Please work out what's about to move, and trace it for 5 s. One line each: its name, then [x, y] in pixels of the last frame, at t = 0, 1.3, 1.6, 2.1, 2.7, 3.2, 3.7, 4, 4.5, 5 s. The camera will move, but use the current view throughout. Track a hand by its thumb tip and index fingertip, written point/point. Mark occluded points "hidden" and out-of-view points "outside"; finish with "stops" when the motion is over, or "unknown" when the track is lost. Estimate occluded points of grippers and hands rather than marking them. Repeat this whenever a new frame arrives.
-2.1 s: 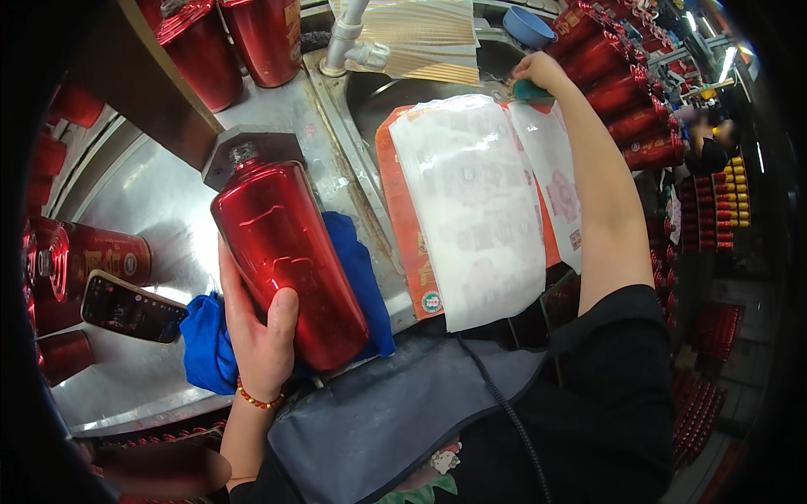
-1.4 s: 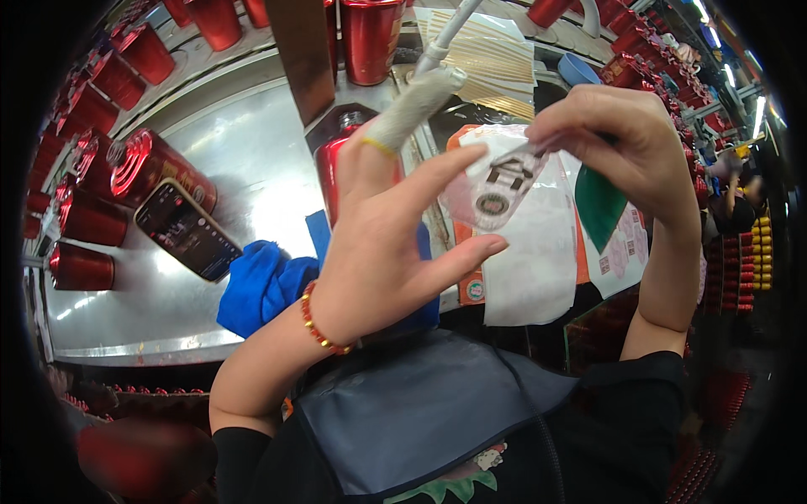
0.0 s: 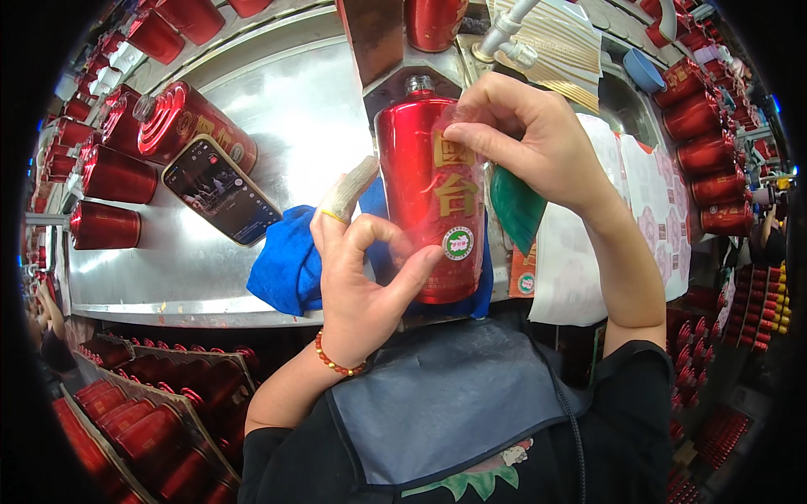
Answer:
clear decal with gold characters: [455, 192] [449, 193] [447, 192] [446, 197] [443, 195] [444, 196] [439, 184] [434, 186] [437, 194] [439, 196]
green squeegee: [517, 208] [505, 202] [508, 205] [543, 220] [522, 251] [522, 251] [520, 235] [506, 304] [511, 306] [508, 311]
left hand: [429, 251]/[400, 253] [412, 252]/[394, 257] [388, 224]/[356, 168] [446, 167]/[436, 144] [440, 153]/[436, 138] [438, 143]/[431, 127] [407, 113]/[385, 78] [445, 240]/[370, 158] [448, 264]/[374, 162] [402, 154]/[370, 116]
right hand: [457, 135]/[461, 125] [438, 129]/[456, 123] [437, 131]/[458, 124] [479, 153]/[475, 127] [464, 185]/[477, 174] [462, 180]/[460, 140] [485, 162]/[481, 128] [456, 252]/[464, 171] [455, 269]/[463, 172] [452, 270]/[465, 173]

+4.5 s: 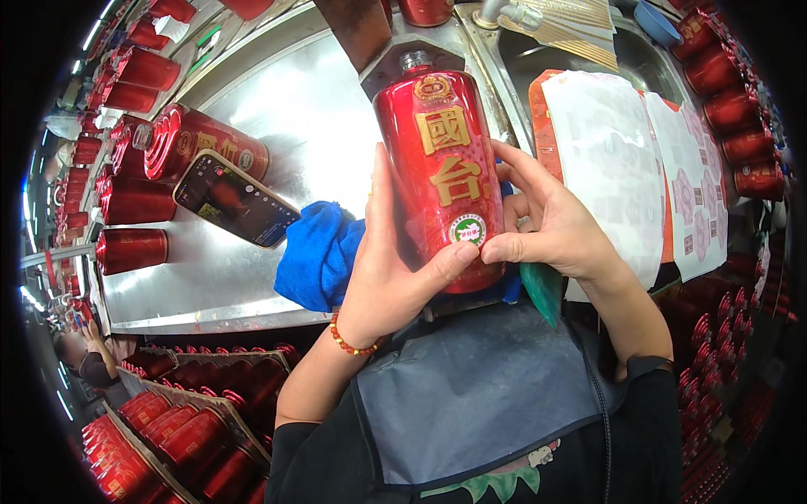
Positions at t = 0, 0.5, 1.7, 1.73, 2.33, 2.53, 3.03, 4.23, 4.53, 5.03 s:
clear decal with gold characters: [454, 174] [456, 176] [454, 178] [454, 177] [442, 172] [445, 170] [428, 169] [437, 171] stops
green squeegee: [542, 289] [540, 294] [544, 293] [544, 293] [541, 276] [552, 273] [549, 274] [526, 211] [528, 215] [557, 267]
left hand: [472, 248]/[385, 149] [407, 138]/[372, 102] [428, 144]/[377, 100] [428, 144]/[377, 99] [396, 195]/[389, 147] [371, 215]/[380, 174] [373, 227]/[378, 186] [483, 246]/[472, 190] [511, 291]/[476, 189] [452, 231]/[458, 185]
right hand: [479, 254]/[480, 147] [476, 254]/[483, 148] [480, 251]/[480, 149] [480, 251]/[479, 149] [486, 215]/[475, 152] [500, 202]/[480, 155] [507, 199]/[480, 170] [529, 186]/[510, 167] [533, 186]/[511, 168] [515, 193]/[506, 218]

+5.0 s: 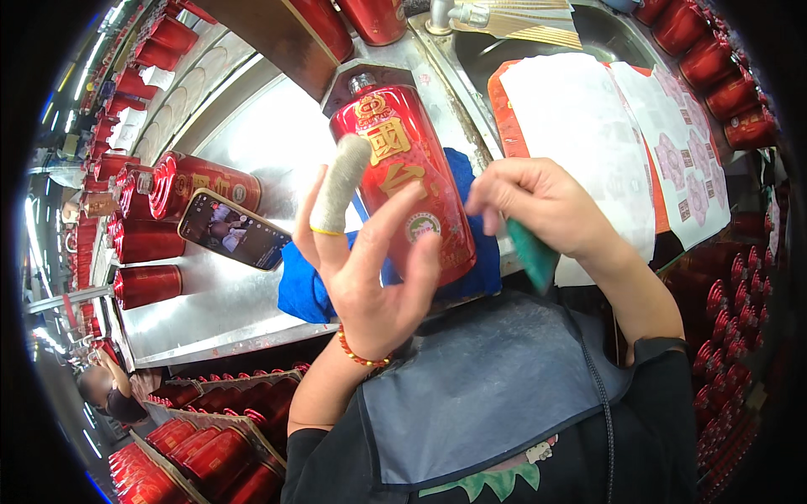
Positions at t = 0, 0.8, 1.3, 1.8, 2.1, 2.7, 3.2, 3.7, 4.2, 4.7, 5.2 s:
clear decal with gold characters: [401, 176] [417, 174] [424, 171] [420, 167] [413, 171] [400, 171] [396, 173] [397, 173] [406, 185] [415, 187] [429, 184]
green squeegee: [533, 253] [510, 280] [531, 278] [542, 261] [543, 263] [539, 231] [489, 157] [475, 141] [488, 200] [500, 192] [506, 238]
left hand: [422, 232]/[415, 189] [425, 207]/[417, 179] [437, 211]/[426, 178] [426, 212]/[432, 175] [411, 213]/[428, 169] [398, 213]/[426, 162] [394, 204]/[417, 167] [403, 200]/[424, 156] [378, 195]/[324, 135] [377, 199]/[337, 149] [422, 218]/[350, 152]
right hand: [478, 187]/[476, 214] [458, 217]/[468, 207] [466, 214]/[468, 193] [472, 210]/[484, 211] [473, 216]/[463, 205] [466, 179]/[443, 163] [473, 126]/[458, 124] [470, 103]/[453, 105] [431, 145]/[442, 153] [446, 142]/[445, 139] [444, 203]/[444, 134]

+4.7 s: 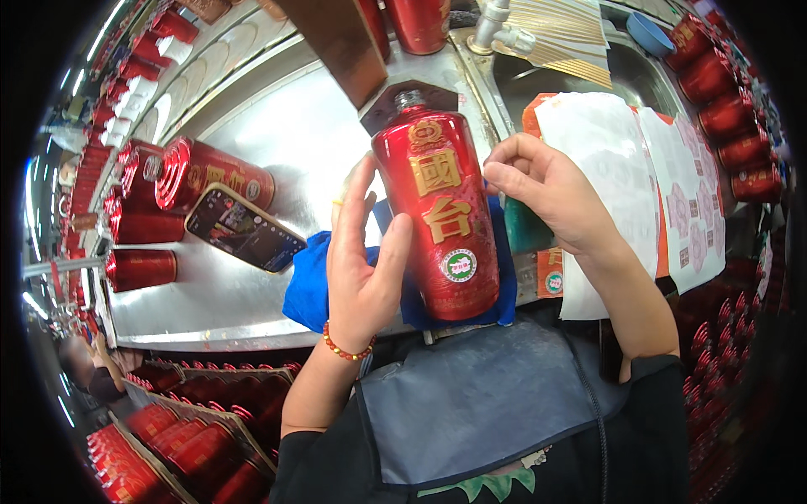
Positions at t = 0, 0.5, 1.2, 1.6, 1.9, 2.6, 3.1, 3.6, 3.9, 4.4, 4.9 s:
red glossy bottle: [438, 212] [446, 210] [449, 209] [441, 206] [434, 205] [432, 208] [424, 209] [431, 210] [441, 208] [450, 205] [457, 202]
clear decal with gold characters: [445, 210] [459, 210] [463, 204] [451, 196] [438, 196] [427, 201] [417, 209] [426, 209] [444, 202] [474, 189] [493, 206]
green squeegee: [526, 227] [527, 273] [528, 287] [532, 293] [529, 294] [525, 207] [522, 224] [542, 188] [489, 343] [495, 294] [504, 283]
left hand: [407, 219]/[369, 159] [449, 243]/[381, 163] [423, 233]/[395, 181] [418, 249]/[395, 196] [400, 241]/[396, 190] [474, 328]/[367, 193] [464, 299]/[361, 197] [466, 296]/[372, 191] [471, 288]/[389, 187] [489, 286]/[387, 182] [484, 278]/[406, 191]
right hand: [483, 171]/[478, 165] [476, 233]/[476, 158] [479, 250]/[477, 163] [490, 258]/[479, 185] [483, 261]/[471, 183] [537, 185]/[516, 158] [519, 220]/[509, 202] [534, 206]/[527, 176] [513, 337]/[490, 336] [532, 293]/[494, 288] [532, 295]/[487, 272]

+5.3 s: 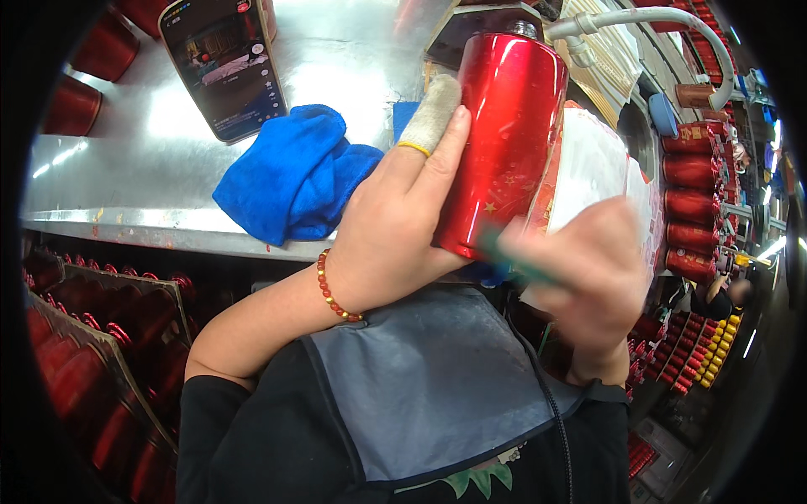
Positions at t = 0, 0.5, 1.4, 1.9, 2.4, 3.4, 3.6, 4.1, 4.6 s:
red glossy bottle: [503, 142] [495, 149] [493, 142] [487, 144] [482, 150] [476, 147] [480, 150] [469, 145] [482, 145]
clear decal with gold characters: [536, 164] [516, 153] [500, 152] [497, 157] [496, 162] [493, 156] [497, 159] [475, 150] [495, 142]
green squeegee: [517, 257] [527, 235] [595, 127] [598, 65] [568, 75] [561, 152] [455, 285] [585, 150] [471, 320]
left hand: [473, 229]/[465, 104] [457, 247]/[448, 113] [497, 95]/[474, 21] [493, 219]/[442, 49] [473, 275]/[459, 95] [467, 262]/[438, 88] [460, 257]/[439, 90] [455, 263]/[428, 89] [459, 238]/[438, 94]
right hand: [529, 277]/[513, 234] [528, 234]/[530, 198] [599, 121]/[596, 93] [582, 71]/[583, 47] [553, 89]/[552, 56] [552, 187]/[549, 154] [490, 295]/[480, 290] [576, 143]/[572, 130] [510, 305]/[495, 289]

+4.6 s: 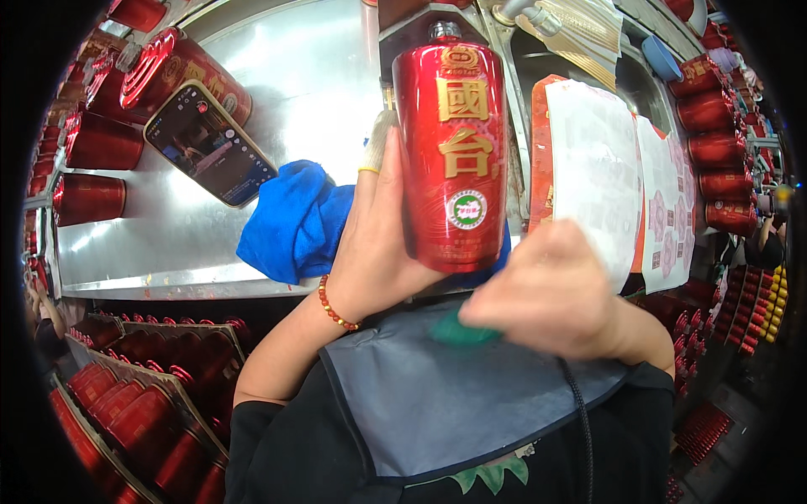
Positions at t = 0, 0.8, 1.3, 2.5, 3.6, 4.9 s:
red glossy bottle: [453, 154] [472, 150] [464, 151] [458, 155] [462, 160] [437, 98]
clear decal with gold characters: [465, 147] [505, 166] [491, 141] [487, 150] [487, 167] [447, 100]
green squeegee: [464, 329] [484, 277] [505, 285] [484, 248] [539, 37] [650, 157]
crumpled blue cloth: [294, 222] [294, 222] [294, 222] [294, 222] [294, 222] [423, 156]
left hand: [461, 247]/[391, 122] [463, 234]/[429, 130] [459, 257]/[401, 130] [459, 253]/[398, 130] [460, 264]/[398, 138] [486, 240]/[519, 212]
right hand: [505, 308]/[482, 296] [512, 268]/[485, 243] [522, 286]/[505, 268] [523, 260]/[503, 230] [516, 79]/[511, 47] [632, 164]/[650, 147]

